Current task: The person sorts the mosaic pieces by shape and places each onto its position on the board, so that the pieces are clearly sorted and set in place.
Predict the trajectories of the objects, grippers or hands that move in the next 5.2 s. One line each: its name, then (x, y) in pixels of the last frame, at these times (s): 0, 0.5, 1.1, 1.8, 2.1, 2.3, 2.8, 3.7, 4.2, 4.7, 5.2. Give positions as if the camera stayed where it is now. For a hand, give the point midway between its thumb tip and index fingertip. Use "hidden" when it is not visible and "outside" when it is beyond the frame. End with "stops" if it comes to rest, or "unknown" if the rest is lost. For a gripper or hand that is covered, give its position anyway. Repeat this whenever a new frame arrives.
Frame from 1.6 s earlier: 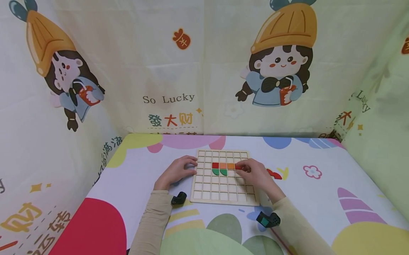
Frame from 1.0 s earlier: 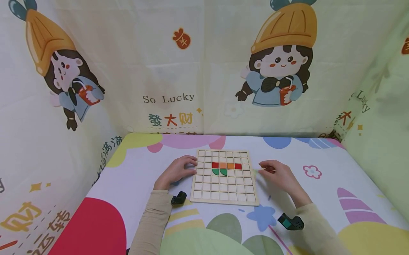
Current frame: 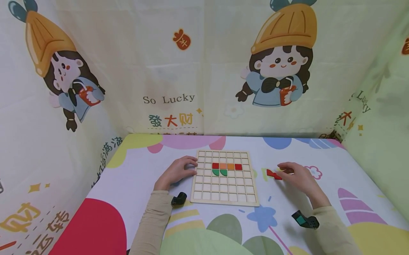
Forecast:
red quarter-circle mosaic piece: (278, 176) (277, 175) (277, 175) (278, 172) (276, 173) (276, 175) (277, 176) (277, 177) (278, 174) (269, 172) (258, 173)
right hand: (278, 172) (278, 177) (277, 178) (280, 174) (277, 176) (276, 178) (277, 180) (279, 179) (279, 176) (270, 174) (259, 175)

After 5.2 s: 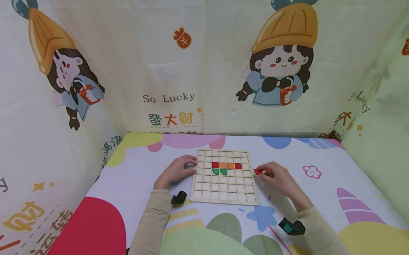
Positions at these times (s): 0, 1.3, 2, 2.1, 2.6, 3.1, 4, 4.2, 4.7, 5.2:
red quarter-circle mosaic piece: (258, 172) (242, 167) (237, 167) (236, 167) (233, 170) stops
right hand: (259, 174) (243, 169) (236, 169) (236, 169) (232, 171) stops

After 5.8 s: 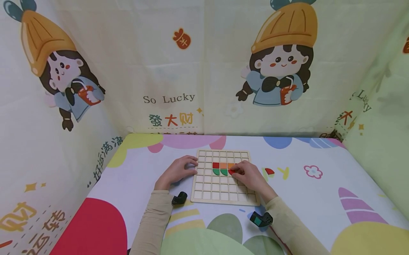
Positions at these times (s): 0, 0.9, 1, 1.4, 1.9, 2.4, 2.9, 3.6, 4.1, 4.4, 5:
right hand: (232, 174) (232, 173) (232, 173) (236, 171) (253, 169) (269, 167) (273, 170) (269, 173) (267, 173) stops

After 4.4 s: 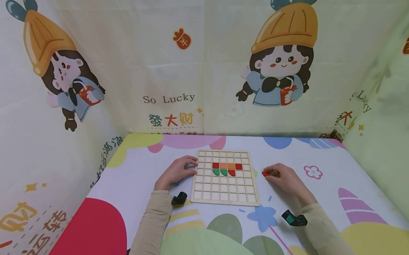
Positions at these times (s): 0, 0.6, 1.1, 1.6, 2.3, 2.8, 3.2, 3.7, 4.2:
red quarter-circle mosaic piece: (266, 174) (265, 173) (264, 172) (259, 171) (254, 173) (252, 174) (249, 173) (246, 171) (244, 171)
right hand: (267, 176) (267, 176) (267, 174) (261, 174) (256, 175) (253, 176) (250, 176) (247, 173) (244, 173)

